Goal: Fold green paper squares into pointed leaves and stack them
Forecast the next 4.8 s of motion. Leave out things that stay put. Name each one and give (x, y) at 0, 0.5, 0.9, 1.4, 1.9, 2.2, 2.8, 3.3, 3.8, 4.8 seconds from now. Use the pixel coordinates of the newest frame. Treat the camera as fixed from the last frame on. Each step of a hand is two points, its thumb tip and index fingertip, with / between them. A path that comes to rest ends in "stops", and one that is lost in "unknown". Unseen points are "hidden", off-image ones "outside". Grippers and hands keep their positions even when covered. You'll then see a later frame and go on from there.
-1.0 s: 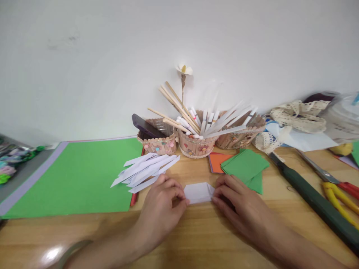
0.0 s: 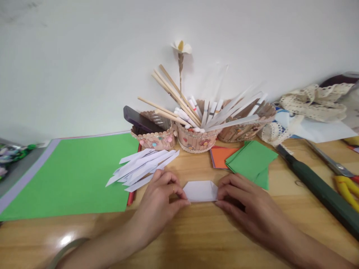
white folded paper piece: (200, 191) (201, 191) (200, 191) (200, 191) (200, 190) (200, 193) (198, 193) (196, 209) (199, 200) (197, 198)
left hand: (185, 198)/(185, 202) (185, 194)/(186, 200) (185, 195)/(185, 201) (185, 194)/(183, 199) (182, 197)/(200, 199) (186, 202)/(193, 200) (178, 208)/(182, 200) (189, 210)/(199, 190) (185, 204)/(187, 208) (180, 196)/(185, 198)
right hand: (220, 197)/(219, 204) (219, 196)/(218, 202) (218, 194)/(219, 201) (216, 194)/(220, 199) (219, 208)/(205, 202) (225, 214)/(209, 203) (232, 211)/(218, 205) outside (218, 205)/(206, 197) (217, 201)/(213, 202)

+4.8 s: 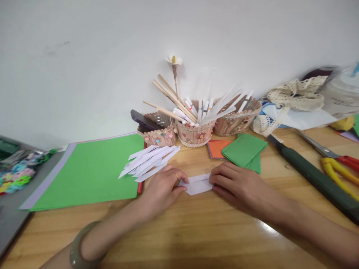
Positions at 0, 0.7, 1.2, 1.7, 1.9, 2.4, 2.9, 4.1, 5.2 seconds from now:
left hand: (183, 184)/(187, 185) (187, 185)/(188, 188) (188, 184)/(189, 188) (186, 182)/(184, 187) (187, 182)/(184, 188) (185, 180)/(182, 182) (184, 180)/(182, 181) (188, 209)/(197, 191) (186, 211)/(192, 195)
right hand: (214, 184)/(212, 186) (213, 180)/(213, 187) (209, 177)/(212, 184) (209, 177)/(213, 183) (209, 177)/(214, 182) (210, 177)/(208, 177) (209, 179)/(210, 181) (211, 176)/(211, 179) (210, 212)/(197, 180)

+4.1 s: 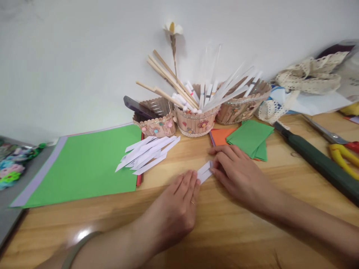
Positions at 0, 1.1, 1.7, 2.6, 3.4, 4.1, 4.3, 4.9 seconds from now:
white folded paper piece: (204, 173) (198, 179) (199, 181) (201, 180) (201, 187) (205, 180) (206, 179) (163, 136)
left hand: (191, 201)/(199, 182) (189, 202)/(194, 186) (195, 185)/(193, 189) (186, 180)/(188, 178) (200, 187)/(198, 193) (195, 181)/(191, 187) (190, 180)/(191, 188) (151, 149)/(153, 150)
right hand: (214, 166)/(214, 169) (214, 202)/(199, 171) (212, 185)/(202, 179) (209, 174)/(209, 175) (209, 189)/(200, 192) (216, 180)/(223, 193) (224, 179)/(220, 190) (262, 126)/(255, 131)

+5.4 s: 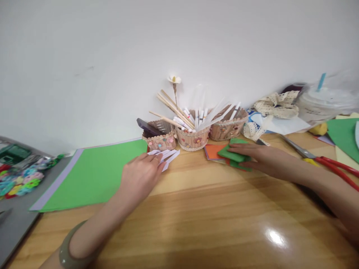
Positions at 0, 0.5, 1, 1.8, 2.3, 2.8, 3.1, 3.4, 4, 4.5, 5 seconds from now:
stack of green paper squares: (234, 152) (224, 154) (223, 155) (224, 154) (227, 154) stops
left hand: (161, 162)/(160, 157) (177, 175)/(175, 174) (180, 180)/(178, 180) (185, 182)/(184, 176) (187, 195)/(190, 198) (185, 194)/(188, 190) (186, 195)/(185, 196) (184, 192)/(183, 196) (182, 191)/(181, 195) (182, 190)/(181, 194) (180, 192)/(184, 196)
right hand: (237, 161)/(225, 150) (229, 158)/(220, 156) (224, 154)/(223, 155) (232, 153)/(226, 153) (210, 194)/(209, 197) (213, 181)/(216, 186) (213, 183)/(218, 189) (212, 184)/(221, 187) (212, 182)/(220, 186) stops

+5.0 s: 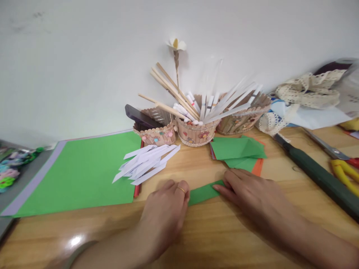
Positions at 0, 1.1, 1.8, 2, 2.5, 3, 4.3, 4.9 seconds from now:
small green paper piece: (204, 193) (206, 191) (205, 190) (203, 191) (202, 192) (201, 192) (199, 185) (196, 188)
left hand: (180, 196)/(184, 201) (178, 194)/(197, 190) (187, 204)/(203, 194) (181, 205)/(193, 196) (179, 206)/(191, 197) (161, 212)/(180, 200) (187, 198)/(187, 198) (191, 201)/(189, 200)
right hand: (217, 184)/(228, 188) (219, 184)/(229, 190) (219, 185)/(229, 190) (219, 184)/(227, 189) (218, 217)/(201, 203) (244, 202)/(221, 189) (201, 205)/(203, 202) (201, 202)/(205, 202)

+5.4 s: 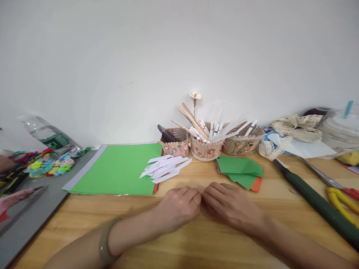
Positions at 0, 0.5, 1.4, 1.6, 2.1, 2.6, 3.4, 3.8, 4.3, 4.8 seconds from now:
small green paper piece: (202, 195) (205, 189) (205, 180) (205, 182) (197, 183) (200, 184) (210, 189) (212, 186) stops
left hand: (196, 201)/(196, 203) (190, 188)/(193, 192) (192, 177)/(189, 177) (193, 175)/(190, 174) (207, 194)/(203, 183) (201, 184)/(203, 187) (198, 199)/(198, 199) (198, 200)/(198, 201) (197, 200)/(197, 204) (199, 201)/(196, 206)
right hand: (205, 200)/(208, 204) (216, 184)/(214, 188) (223, 183)/(218, 169) (218, 189)/(211, 178) (202, 204)/(202, 197) (211, 197)/(201, 183) (213, 198)/(210, 199) (214, 198)/(211, 201) (211, 197)/(212, 203) (214, 196)/(215, 202)

